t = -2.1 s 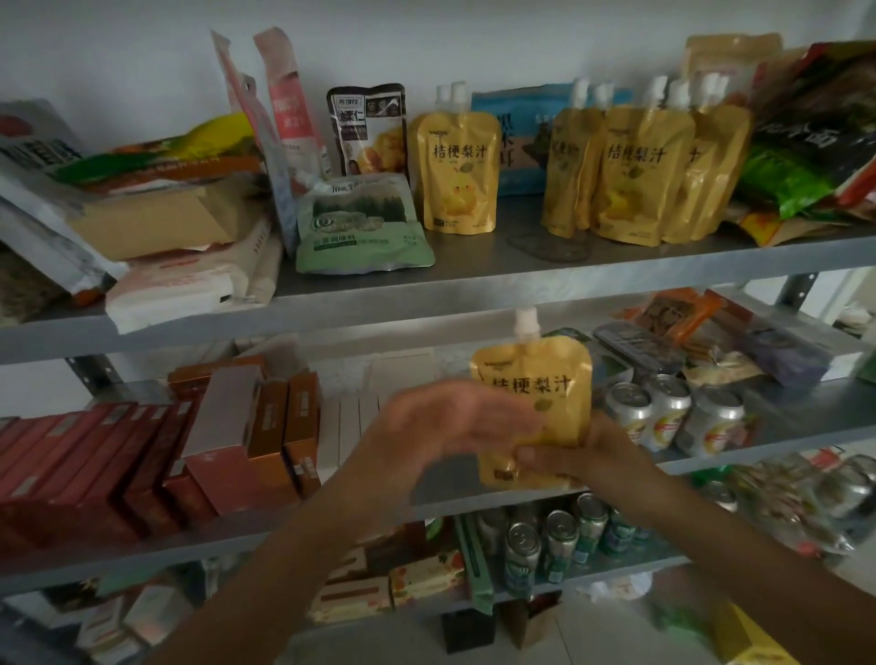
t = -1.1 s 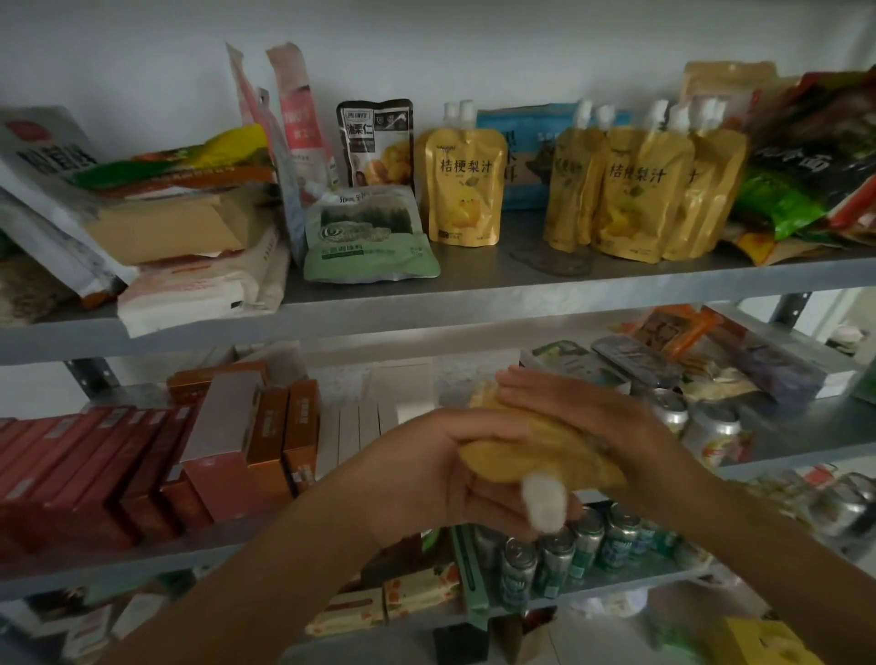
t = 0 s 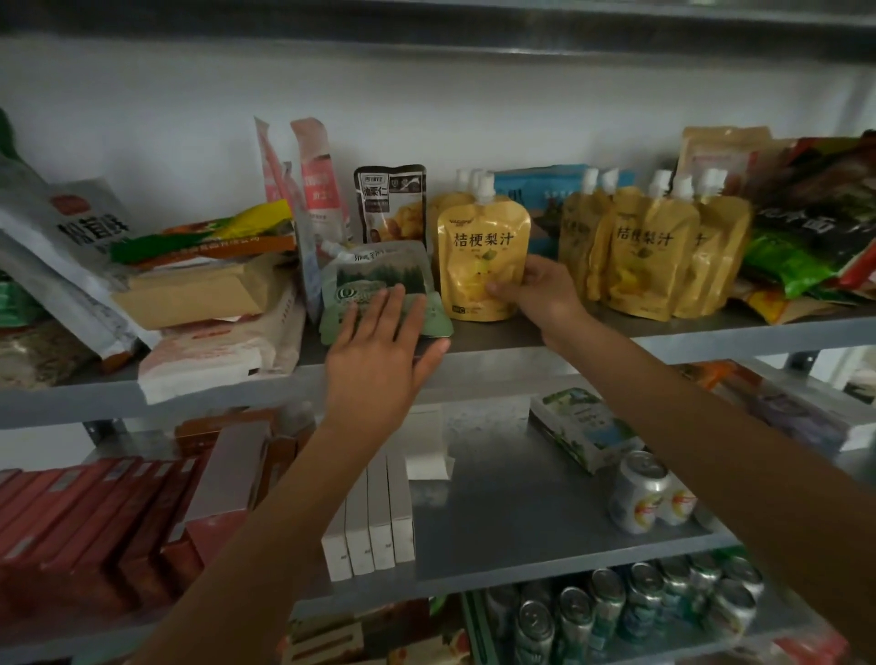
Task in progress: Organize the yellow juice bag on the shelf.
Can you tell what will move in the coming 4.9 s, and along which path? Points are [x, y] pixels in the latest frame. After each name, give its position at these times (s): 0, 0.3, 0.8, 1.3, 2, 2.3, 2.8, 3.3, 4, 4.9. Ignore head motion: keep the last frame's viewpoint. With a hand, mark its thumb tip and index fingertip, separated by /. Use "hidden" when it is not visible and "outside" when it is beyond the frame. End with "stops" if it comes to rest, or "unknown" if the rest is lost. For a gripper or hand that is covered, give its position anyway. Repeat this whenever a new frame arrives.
yellow juice pouch: [580, 244] [580, 244] [577, 245] [613, 312] [573, 468] [574, 539] [553, 487] [563, 534] [544, 438] [498, 266]
left hand: [442, 331]/[410, 308] [442, 330]/[410, 305] [441, 331]/[410, 305] [460, 360]/[429, 289] [582, 488]/[592, 453] [590, 531]/[626, 536] [510, 432]/[577, 425] [515, 461]/[522, 431] [520, 410]/[573, 466] [462, 371]/[439, 331]
right hand: [485, 283]/[495, 263] [577, 280]/[568, 268] [578, 270]/[566, 271] [633, 320]/[610, 326] [632, 407]/[654, 333] [557, 439]/[512, 422] [526, 533]/[517, 482] [582, 445]/[497, 503] [549, 446]/[533, 388] [512, 273]/[525, 292]

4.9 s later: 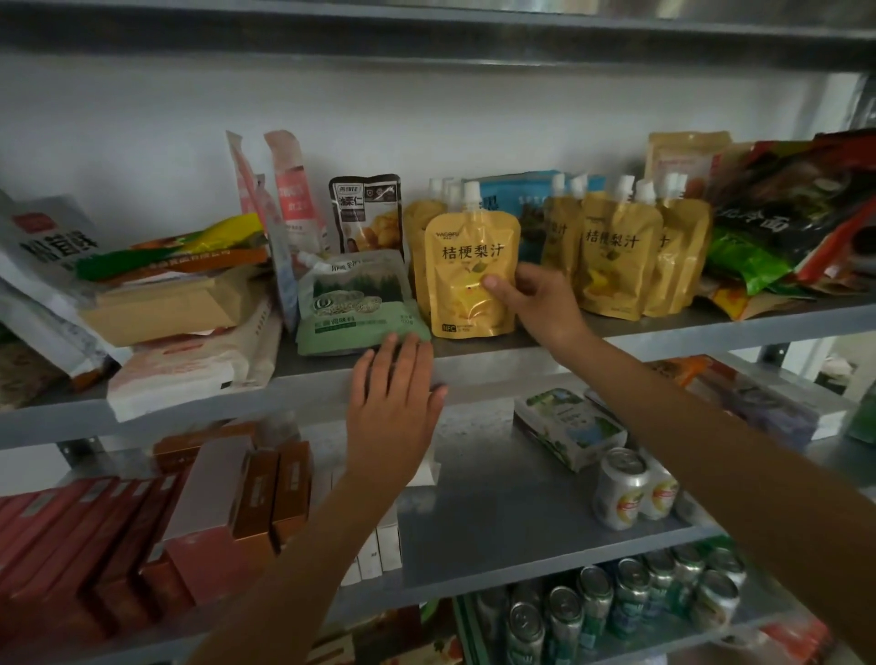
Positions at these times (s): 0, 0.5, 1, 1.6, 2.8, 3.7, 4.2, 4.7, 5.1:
yellow juice pouch: [617, 256] [617, 256] [612, 258] [631, 436] [750, 474] [724, 437] [586, 320] [515, 324] [539, 309]
yellow juice pouch: [558, 233] [558, 233] [558, 233] [558, 233] [558, 233] [558, 233] [536, 264] [517, 289] [572, 265]
left hand: [439, 376]/[416, 338] [439, 377]/[415, 337] [440, 380]/[417, 339] [587, 387]/[630, 344] [837, 535]/[786, 494] [681, 389]/[662, 382] [566, 340]/[558, 321] [500, 337]/[488, 314] [522, 323]/[483, 244]
right hand: [485, 278]/[500, 296] [589, 252]/[623, 235] [624, 272]/[637, 278] [636, 416]/[648, 414] [699, 447]/[701, 464] [695, 460]/[692, 438] [643, 230]/[594, 299] [530, 286]/[532, 283] [595, 261]/[597, 280]

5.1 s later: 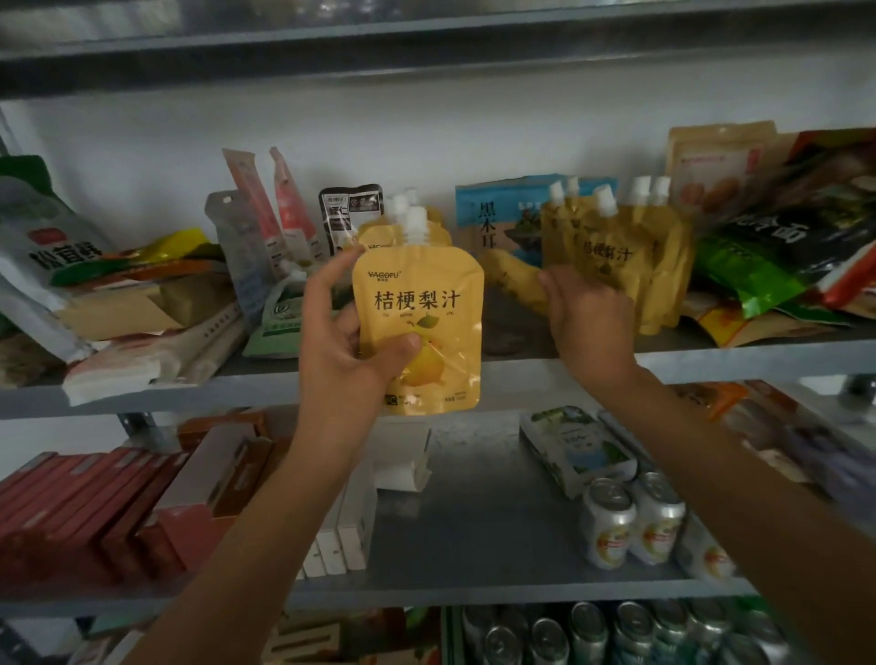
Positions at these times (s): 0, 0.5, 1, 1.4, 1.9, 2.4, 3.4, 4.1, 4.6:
yellow juice pouch: [419, 328] [539, 270] [538, 276] [549, 268] [527, 256] [516, 246] [484, 283] stops
yellow juice pouch: [520, 278] [590, 269] [600, 263] [598, 263] [591, 267] [597, 266] [579, 351] [611, 396] [544, 418]
left hand: [418, 340]/[368, 259] [520, 279]/[520, 212] [544, 295]/[501, 222] [588, 323]/[515, 238] [535, 298]/[525, 301] [520, 276]/[515, 277] [563, 379]/[550, 364] [580, 481]/[575, 393] [549, 443]/[550, 431]
right hand: [547, 274]/[553, 295] [591, 293]/[612, 265] [594, 292]/[615, 266] [596, 292]/[612, 267] [597, 293]/[611, 268] [600, 289]/[619, 265] [604, 360]/[603, 340] [599, 373]/[601, 370] [587, 378]/[598, 359]

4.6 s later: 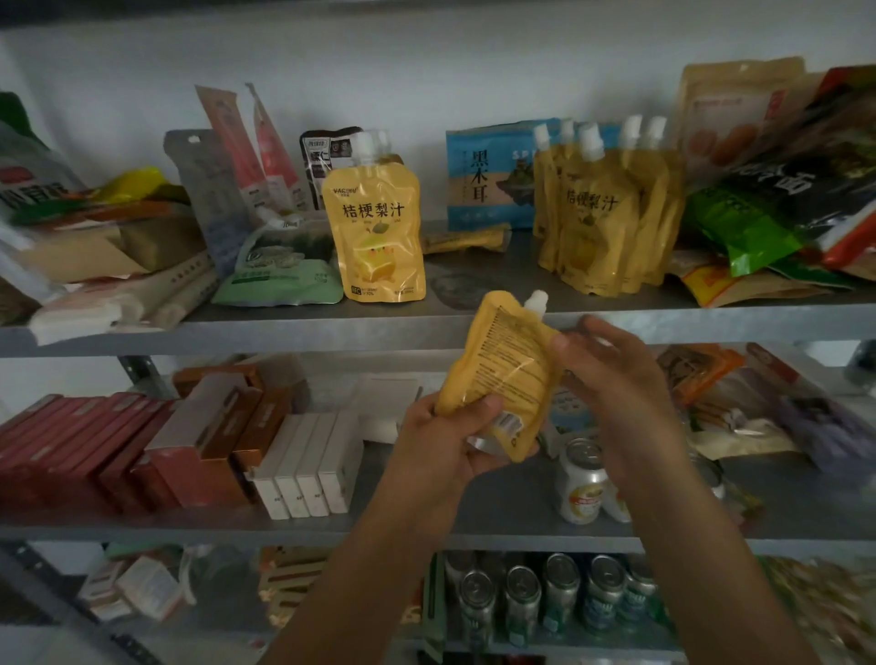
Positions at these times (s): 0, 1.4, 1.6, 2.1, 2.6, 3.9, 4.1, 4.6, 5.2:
yellow juice pouch: [467, 241] [467, 241] [467, 241] [467, 241] [467, 241] [490, 196] [464, 212] [436, 216] [436, 216]
yellow juice pouch: [504, 373] [485, 350] [506, 328] [523, 248] [445, 183] [492, 179] [479, 188] [456, 199] [456, 206]
left hand: [506, 398]/[512, 386] [466, 382]/[485, 361] [482, 357]/[452, 311] [425, 297]/[437, 296] [345, 317]/[335, 295] stops
right hand: [552, 333]/[571, 315] [498, 323]/[496, 308] [513, 300]/[512, 295] [500, 254]/[504, 243] [469, 194]/[458, 172] [480, 191]/[487, 182] [449, 212]/[479, 180] [427, 223]/[468, 201] [456, 262]/[485, 227]

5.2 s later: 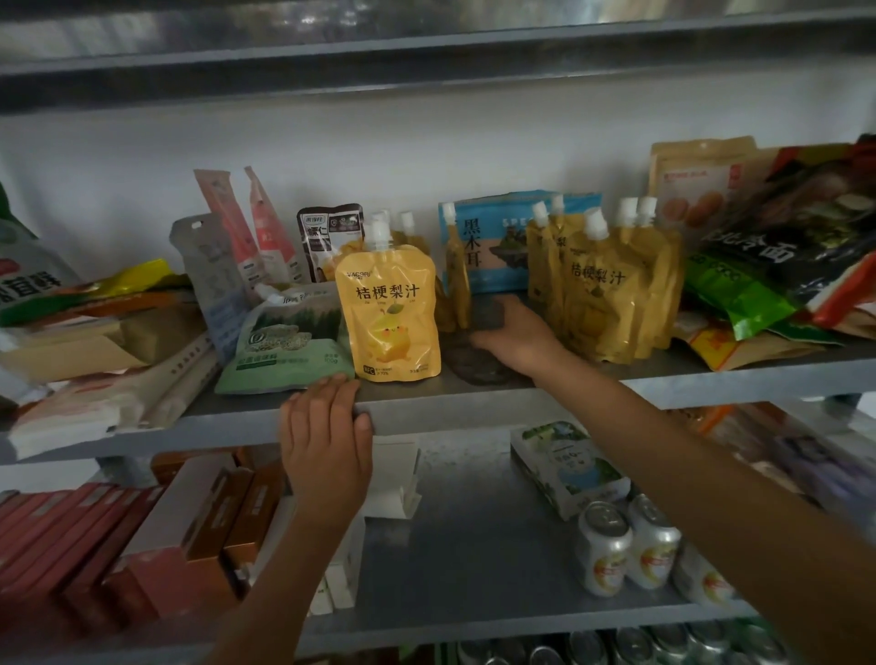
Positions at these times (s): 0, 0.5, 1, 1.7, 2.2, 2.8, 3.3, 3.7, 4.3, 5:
yellow juice pouch: [605, 296] [605, 296] [609, 308] [588, 563] [606, 624] [575, 622] [600, 640] [557, 587] [532, 558] [566, 517]
left hand: [357, 401]/[346, 376] [381, 404]/[358, 378] [387, 408]/[364, 379] [575, 548]/[575, 513] [607, 595]/[596, 596] [540, 518]/[541, 556] [580, 622]/[573, 554] [559, 600]/[558, 580] [553, 524]/[544, 516] [567, 553]/[540, 478]
right hand: [464, 333]/[487, 296] [620, 307]/[668, 256] [626, 307]/[636, 320] [597, 526]/[569, 540] [628, 580]/[626, 554] [582, 632]/[558, 610] [596, 575]/[558, 599] [588, 641]/[573, 604] [539, 635]/[532, 583] [571, 564]/[579, 573]

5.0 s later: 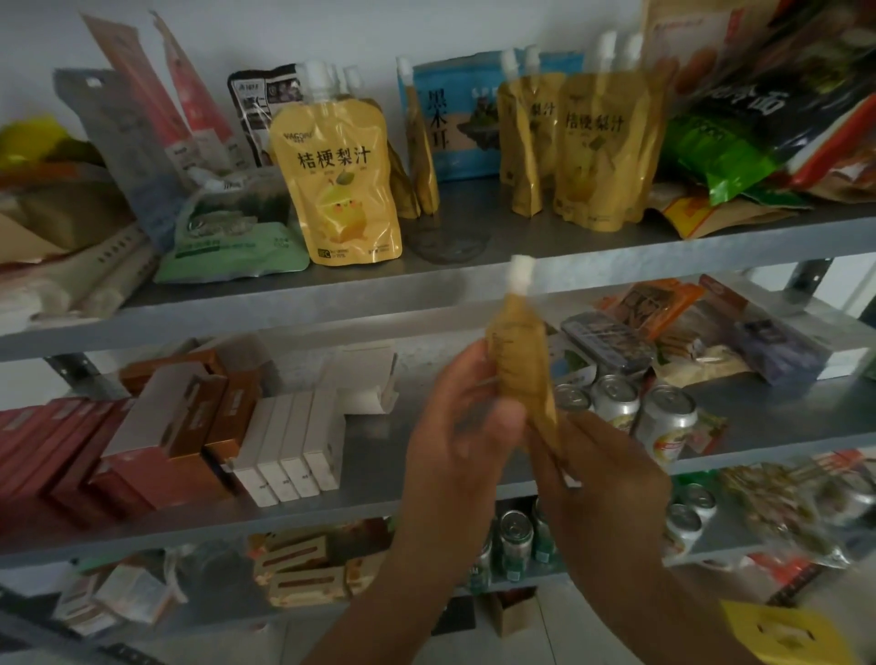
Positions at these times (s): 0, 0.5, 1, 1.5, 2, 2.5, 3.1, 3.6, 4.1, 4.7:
yellow juice pouch: [526, 377] [476, 378] [506, 203] [454, 131] [450, 149] stops
yellow juice pouch: [521, 148] [521, 148] [521, 148] [521, 148] [521, 148] [514, 129] [572, 266] [545, 429] [566, 434] [534, 424]
left hand: [523, 400]/[501, 341] [467, 344]/[477, 346] [372, 280]/[351, 234] [388, 291]/[352, 243] [385, 288]/[349, 241] [383, 285]/[350, 244] [457, 327]/[417, 249] [534, 397]/[515, 416] [468, 410]/[528, 360] [543, 454]/[542, 454]
right hand: [531, 422]/[539, 432] [511, 417]/[523, 343] [504, 232]/[505, 236] [462, 123]/[468, 146] [459, 168]/[483, 197] [488, 172]/[501, 180] [585, 255]/[568, 264] [629, 350]/[560, 397] [556, 433]/[529, 431] [544, 399]/[511, 395]

